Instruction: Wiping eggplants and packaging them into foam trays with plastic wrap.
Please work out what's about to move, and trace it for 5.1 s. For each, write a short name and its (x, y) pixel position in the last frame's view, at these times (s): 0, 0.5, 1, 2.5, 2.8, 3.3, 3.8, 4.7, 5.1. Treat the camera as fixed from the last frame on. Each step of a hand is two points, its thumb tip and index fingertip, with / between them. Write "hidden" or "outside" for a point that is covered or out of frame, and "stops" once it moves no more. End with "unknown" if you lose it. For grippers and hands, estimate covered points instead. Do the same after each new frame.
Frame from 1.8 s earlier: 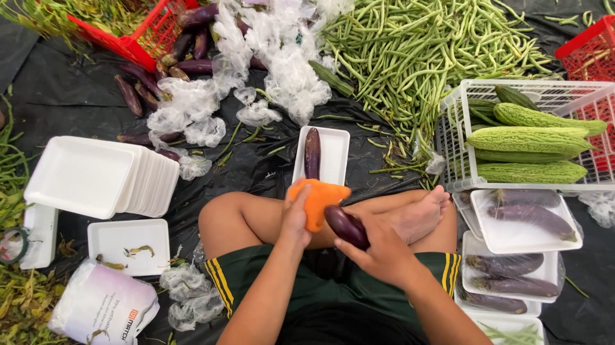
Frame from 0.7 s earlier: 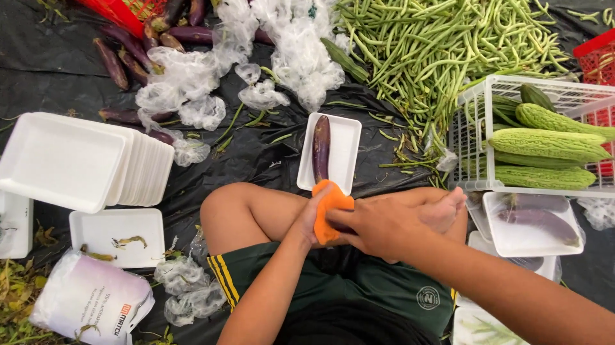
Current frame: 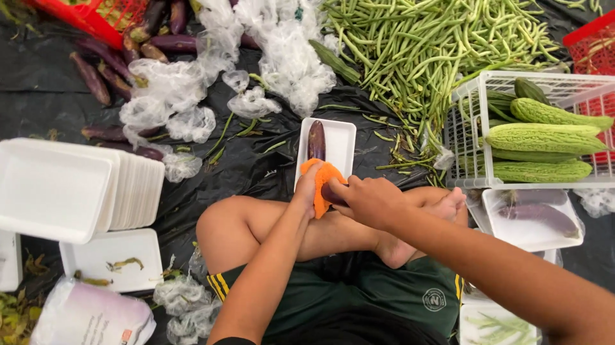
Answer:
long purple eggplant: (351, 199) (349, 199) (343, 202) (354, 213) (345, 195) (355, 208) (379, 203) (355, 190) (366, 206)
left hand: (323, 159)/(326, 168) (322, 155)/(324, 164) (319, 155)/(322, 163) (316, 158)/(318, 166) (318, 156)/(321, 164) (313, 150)/(316, 158) (310, 146)/(314, 155) (323, 151)/(330, 159) (333, 159)/(335, 165)
right hand: (335, 206)/(337, 186) (329, 203)/(337, 194) (327, 204)/(333, 189) (316, 200)/(331, 192) (332, 199)/(336, 189) (325, 191)/(337, 189) (352, 177)/(356, 184) (328, 188)/(340, 185) (329, 199)/(346, 190)

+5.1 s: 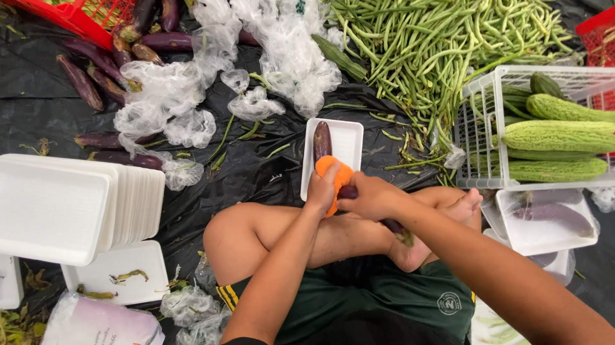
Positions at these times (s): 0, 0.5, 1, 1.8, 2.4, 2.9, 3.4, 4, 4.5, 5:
long purple eggplant: (373, 211) (348, 200) (350, 200) (360, 214) (363, 209) (352, 199) (358, 214) (360, 218) (382, 217) (374, 252)
left hand: (338, 162)/(339, 168) (318, 153)/(324, 162) (323, 153)/(326, 164) (321, 151)/(326, 163) (322, 150)/(326, 160) (321, 151)/(324, 162) (322, 151)/(324, 162) (321, 150)/(323, 162) (321, 152)/(326, 161) (334, 158)/(342, 167)
right hand: (335, 204)/(351, 193) (331, 205)/(344, 189) (337, 204)/(345, 191) (329, 196)/(347, 186) (333, 188)/(345, 189) (341, 199)/(344, 182) (326, 189)/(343, 189) (333, 196)/(345, 189) (360, 198)/(365, 188) (353, 253)/(348, 205)

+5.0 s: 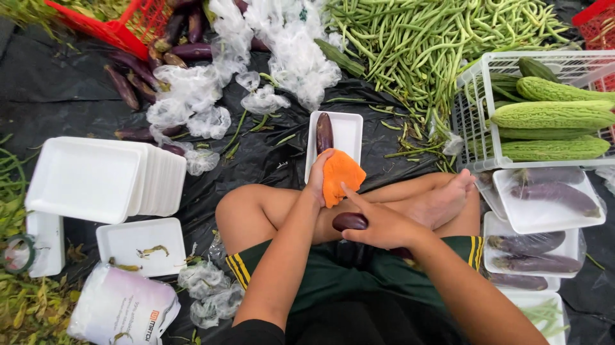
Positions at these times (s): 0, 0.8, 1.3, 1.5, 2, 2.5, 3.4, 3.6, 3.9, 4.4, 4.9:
long purple eggplant: (370, 233) (362, 205) (355, 204) (344, 180) (356, 199) (348, 185) (360, 189) (358, 203) (345, 193) (376, 243) (377, 246)
orange cloth: (340, 176) (338, 177) (325, 169) (325, 170) (329, 170) (326, 169) (330, 169) (329, 171) (328, 171) (346, 184) (347, 188)
left hand: (334, 147)/(343, 157) (335, 152)/(345, 161) (312, 143)/(319, 152) (313, 148)/(321, 157) (320, 147)/(325, 158) (322, 146)/(325, 157) (324, 146)/(326, 158) (322, 144)/(326, 156) (318, 145)/(321, 155) (343, 153)/(347, 163) (345, 159)/(351, 171)
right hand: (348, 232)/(346, 189) (348, 206)/(346, 181) (329, 185)/(338, 176) (343, 188)/(331, 170) (331, 183)/(343, 176) (331, 187)/(347, 179) (347, 194)/(337, 175) (330, 185)/(345, 176) (337, 203)/(336, 179) (357, 256)/(348, 200) (357, 255)/(348, 209)

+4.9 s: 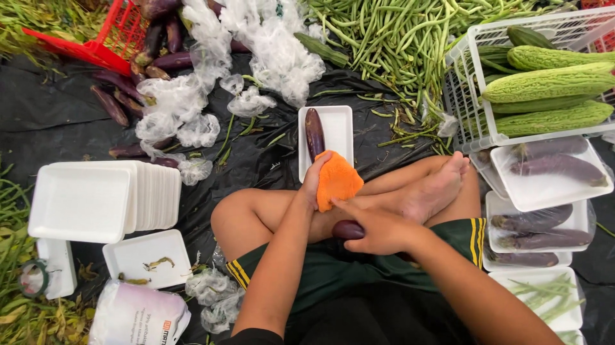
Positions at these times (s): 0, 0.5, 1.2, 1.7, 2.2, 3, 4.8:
long purple eggplant: (365, 235) (411, 225) (370, 210) (325, 131) (324, 140) stops
orange cloth: (336, 179) (317, 172) (293, 209) (302, 208) (308, 200) (308, 182) (265, 155)
left hand: (332, 150)/(339, 161) (301, 147)/(312, 154) (262, 171)/(288, 176) (274, 171)/(296, 182) (274, 169)/(296, 175) (303, 173)/(303, 170) (279, 153)/(267, 143)
right hand: (349, 246)/(338, 200) (397, 200)/(377, 186) (366, 195)/(362, 175) (322, 140)/(333, 114) (323, 156)/(330, 129) (341, 209)/(348, 179) unknown

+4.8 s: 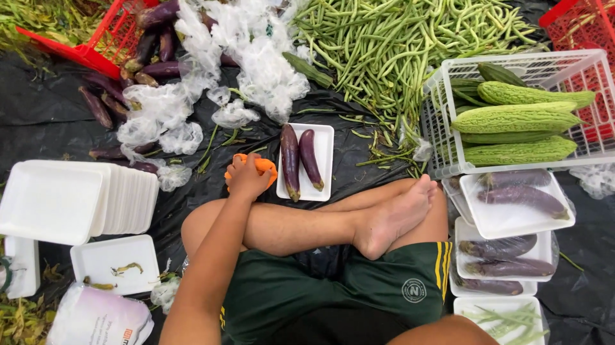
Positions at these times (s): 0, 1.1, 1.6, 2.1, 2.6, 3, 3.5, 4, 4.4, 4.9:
orange cloth: (254, 171) (227, 182) stops
white and lilac packet of plastic covers: (100, 317) (100, 317) (100, 317) (100, 317) (88, 336) (84, 335) (114, 328) outside (105, 304) (103, 304)
left hand: (268, 170)/(257, 160) (252, 229)/(250, 222) (152, 304)/(146, 303) (172, 315)/(164, 321) (132, 335)/(138, 333) (118, 339)/(122, 333) outside outside (151, 327)/(141, 323) (143, 324)/(136, 323)

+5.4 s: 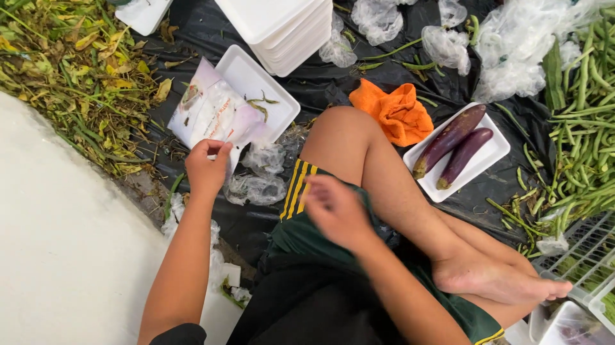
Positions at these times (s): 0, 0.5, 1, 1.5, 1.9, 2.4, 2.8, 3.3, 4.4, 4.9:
orange cloth: (392, 112) (392, 112) (392, 112) (392, 112) (392, 112) (392, 112) (392, 112) (392, 112) (413, 122) (412, 117)
white and lilac packet of plastic covers: (215, 115) (228, 132) (225, 130) (223, 132) (246, 140) (455, 186) (459, 193) outside (506, 189) (508, 189)
left hand: (228, 145)/(223, 148) (234, 156)/(231, 157) (215, 146)/(213, 151) (203, 143)/(192, 149) (212, 132)/(205, 113) (419, 142)/(422, 125) (419, 133)/(422, 134) (416, 112)/(433, 118) (416, 114)/(419, 101) (450, 160)/(460, 129)
right hand: (306, 197)/(306, 181) (261, 162)/(269, 161) (259, 161)/(270, 164) (260, 154)/(266, 146) (295, 200)/(290, 181) (481, 210)/(478, 187) (466, 204)/(474, 189) (590, 222)/outside (454, 200)/(463, 192) (451, 201)/(456, 191)

